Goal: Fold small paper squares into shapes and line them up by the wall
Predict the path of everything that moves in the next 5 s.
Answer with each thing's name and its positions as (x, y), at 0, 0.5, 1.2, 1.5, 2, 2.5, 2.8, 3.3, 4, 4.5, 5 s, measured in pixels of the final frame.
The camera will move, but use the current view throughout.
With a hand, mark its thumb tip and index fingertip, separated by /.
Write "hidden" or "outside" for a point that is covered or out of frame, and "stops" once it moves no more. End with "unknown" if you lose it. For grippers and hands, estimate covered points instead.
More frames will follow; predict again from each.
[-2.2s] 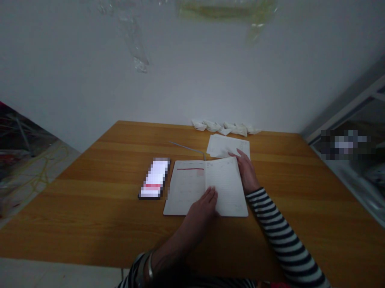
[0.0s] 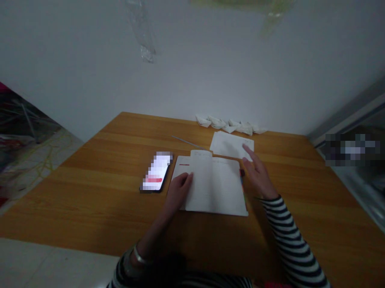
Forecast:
white notebook page: (200, 179) (189, 187) (173, 180) (172, 143) (236, 145) stops
white notebook page: hidden hidden hidden hidden hidden (227, 182) (226, 184) (201, 175) (189, 183) (188, 185) (160, 175)
left hand: (195, 174)/(189, 186) (180, 183)/(175, 195) (158, 179)/(155, 191) (157, 153)/(160, 150) (231, 153)/(232, 153) (225, 212)/(226, 183) (218, 210)/(219, 193) (191, 181)/(178, 163) (187, 189)/(186, 171) (184, 192)/(181, 175) (156, 175)/(138, 155)
right hand: (242, 160)/(240, 147) (212, 176)/(210, 163) (212, 176)/(210, 163) (212, 176)/(210, 163) (211, 176)/(210, 168) (244, 167)/(239, 165) (248, 164)/(242, 162) (228, 172)/(222, 164) (211, 177)/(206, 163) stops

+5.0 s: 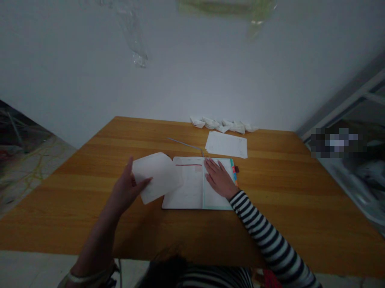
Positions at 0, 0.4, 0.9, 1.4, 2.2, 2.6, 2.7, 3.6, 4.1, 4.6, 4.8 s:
white notebook page: (156, 176) (219, 118) (230, 146) stops
notebook page with red edge: (187, 187) (187, 187) (187, 187) (187, 187) (185, 180) (218, 181) (219, 182) (183, 181) (185, 182) stops
left hand: (152, 176)/(134, 157) (213, 134)/(223, 119) (215, 155)/(226, 139) (186, 208)/(196, 188) (172, 191)/(184, 178) (215, 193)/(219, 179) (214, 188)/(217, 176) (183, 158)/(182, 168) (179, 164)/(179, 175) stops
right hand: (206, 175)/(202, 162) (206, 174)/(202, 163) (207, 175)/(202, 165) (207, 175)/(202, 164) (207, 175)/(202, 164) (231, 158)/(217, 158) (232, 158)/(220, 161) (203, 169)/(200, 158) (206, 167)/(202, 156) unknown

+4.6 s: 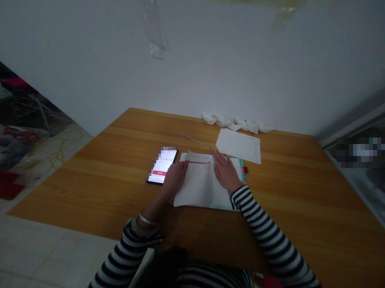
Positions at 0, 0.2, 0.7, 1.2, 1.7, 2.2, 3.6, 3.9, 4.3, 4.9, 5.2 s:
notebook page with red edge: (195, 179) (195, 179) (195, 179) (194, 179) (195, 179) (196, 180) (191, 181) (190, 181) (152, 154) (243, 150) (242, 147)
left hand: (188, 160)/(187, 172) (188, 160)/(187, 172) (186, 162)/(186, 170) (187, 180)/(185, 179) (187, 183)/(185, 186) (187, 185)/(185, 187) (187, 197)/(176, 183) (187, 197)/(176, 183) (157, 173)/(149, 167) (229, 150)/(234, 149) (233, 173)/(236, 155)

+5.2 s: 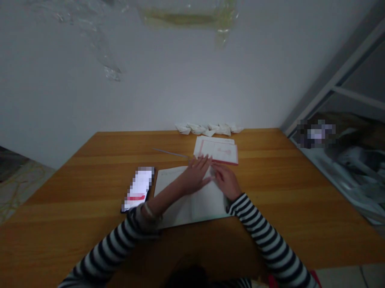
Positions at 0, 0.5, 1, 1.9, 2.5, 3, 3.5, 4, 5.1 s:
left hand: (212, 180)/(212, 161) (205, 213)/(207, 195) (206, 214)/(209, 197) (173, 221)/(170, 208) (159, 208)/(139, 195) (154, 207)/(157, 196) (164, 205)/(158, 189) (168, 208)/(171, 194) (195, 214)/(200, 195)
right hand: (216, 172)/(209, 166) (230, 168)/(226, 167) (231, 169)/(228, 171) (217, 181)/(213, 180) (190, 227)/(180, 202) (191, 224)/(184, 193) (204, 200)/(200, 176) (223, 171)/(214, 167) unknown

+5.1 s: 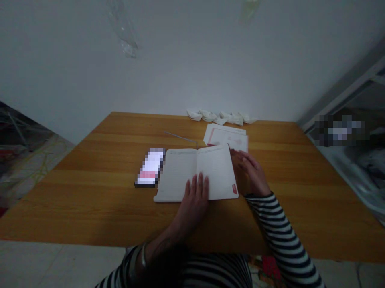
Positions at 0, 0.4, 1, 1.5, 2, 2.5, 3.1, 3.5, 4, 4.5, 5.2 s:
open notebook with colored tabs: (197, 174) (195, 171) (187, 129) (172, 129) (176, 131) stops
notebook page with red edge: (229, 139) (229, 139) (229, 139) (229, 139) (229, 139) (225, 138) (230, 141) (230, 141) (224, 139) (227, 146) (205, 192)
stack of white paper sheets: (226, 137) (226, 137) (226, 137) (226, 137) (226, 137) (224, 135) (228, 139) (228, 139) (224, 138) (226, 145) (203, 192)
folded white paper boat: (194, 114) (194, 114) (194, 114) (194, 114) (194, 114) (194, 114) (199, 116) (202, 115) (191, 114) stops
left hand: (201, 194)/(207, 178) (197, 194)/(209, 178) (162, 157)/(172, 133) (152, 142)/(169, 134) (162, 145)/(170, 136) (205, 150)/(212, 143) (190, 120)/(192, 115) (196, 118)/(197, 116) (203, 164)/(211, 151) (193, 178)/(199, 163) (200, 172)/(199, 165)

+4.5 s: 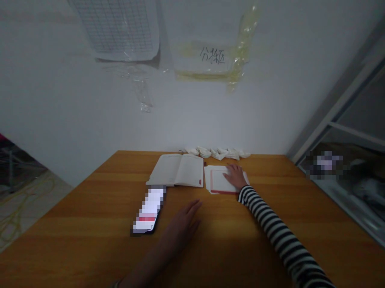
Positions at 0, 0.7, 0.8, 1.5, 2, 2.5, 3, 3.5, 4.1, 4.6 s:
notebook page with red edge: (227, 181) (209, 239) (204, 235) (207, 192) (214, 189) (207, 192) stops
stack of white paper sheets: (226, 180) (207, 239) (203, 237) (204, 196) (212, 189) (207, 191) stops
left hand: (197, 220)/(202, 203) (203, 212)/(201, 204) (203, 212)/(200, 205) (193, 191)/(192, 187) (197, 195)/(195, 185) (199, 195)/(193, 184) (199, 195)/(190, 184) (197, 195)/(194, 186) (197, 195)/(198, 190) (195, 194)/(193, 186)
right hand: (225, 174)/(226, 168) (208, 210)/(210, 191) (212, 202)/(215, 187) (225, 193)/(230, 181) (216, 201)/(220, 188) (216, 198)/(220, 188) (218, 198)/(224, 188) (218, 182)/(219, 165) (221, 190)/(223, 179) (218, 198)/(219, 187)

